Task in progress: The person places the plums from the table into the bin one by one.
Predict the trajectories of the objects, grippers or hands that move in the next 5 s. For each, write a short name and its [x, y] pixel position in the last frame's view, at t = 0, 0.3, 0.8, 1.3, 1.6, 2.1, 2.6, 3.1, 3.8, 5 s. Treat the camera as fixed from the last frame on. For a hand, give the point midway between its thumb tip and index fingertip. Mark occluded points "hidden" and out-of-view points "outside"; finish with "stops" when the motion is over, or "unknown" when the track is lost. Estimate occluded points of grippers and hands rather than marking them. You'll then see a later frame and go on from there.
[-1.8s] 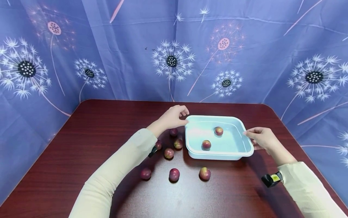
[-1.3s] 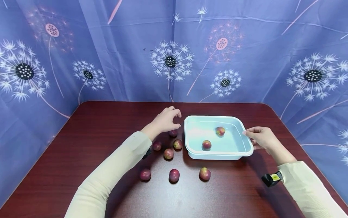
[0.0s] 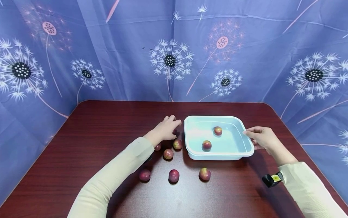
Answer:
dark red plum: [175, 133] [175, 133] [175, 132] [173, 131] [170, 128] [169, 125] [167, 123] [171, 123] [178, 119] [203, 118]
left hand: [180, 131] [179, 133] [178, 132] [176, 131] [175, 129] [173, 125] [171, 123] [173, 121] [181, 116] [204, 117]

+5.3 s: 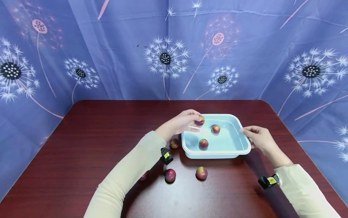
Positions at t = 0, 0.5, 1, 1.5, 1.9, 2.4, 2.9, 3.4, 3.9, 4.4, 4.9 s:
dark red plum: [200, 121] [203, 123] [207, 123] [205, 124] [206, 126] [228, 150] stops
left hand: [204, 118] [208, 121] [213, 122] [210, 124] [211, 126] [210, 126] [210, 124] [210, 121] [207, 120] [199, 121] [188, 125]

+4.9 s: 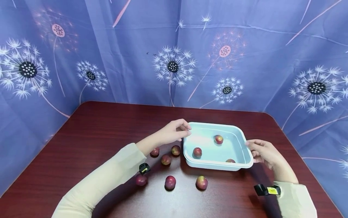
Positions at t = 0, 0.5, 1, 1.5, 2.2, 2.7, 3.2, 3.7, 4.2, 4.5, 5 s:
dark red plum: [170, 182] [170, 182] [170, 182] [170, 182] [170, 182] [171, 182] [170, 180] [170, 174] [170, 172] [171, 169] [172, 164]
left hand: [192, 132] [178, 139] [173, 156] [173, 170] [174, 183] [172, 186] [173, 184] [174, 178] [175, 175] [175, 172] [177, 167]

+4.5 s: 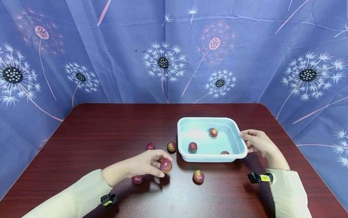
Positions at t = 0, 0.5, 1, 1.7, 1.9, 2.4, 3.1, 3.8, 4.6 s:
dark red plum: [166, 166] [167, 161] [173, 149] [184, 140] [186, 137] [194, 134] [198, 130] [203, 132] [201, 137]
left hand: [170, 169] [171, 163] [177, 149] [188, 139] [191, 136] [200, 133] [204, 129] [209, 133] [208, 138]

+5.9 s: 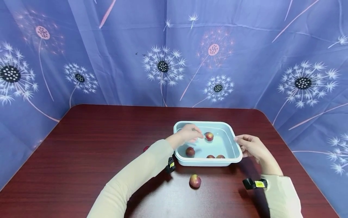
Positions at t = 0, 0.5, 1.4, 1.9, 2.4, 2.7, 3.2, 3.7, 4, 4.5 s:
left hand: [205, 136] [205, 132] [203, 136] [200, 138] [200, 147] [204, 156] [207, 170] [207, 180] [206, 182] [203, 182]

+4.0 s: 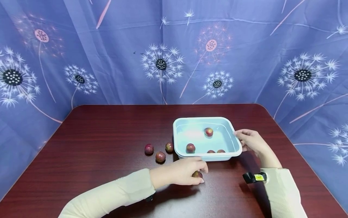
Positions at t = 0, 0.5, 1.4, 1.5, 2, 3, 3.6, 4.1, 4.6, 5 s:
red and yellow plum: [197, 176] [198, 176] [197, 176] [197, 176] [196, 178] [198, 178] [197, 170] [196, 161] [197, 150] [195, 141]
left hand: [206, 177] [204, 177] [202, 180] [202, 180] [201, 181] [203, 181] [202, 172] [202, 163] [202, 152] [201, 142]

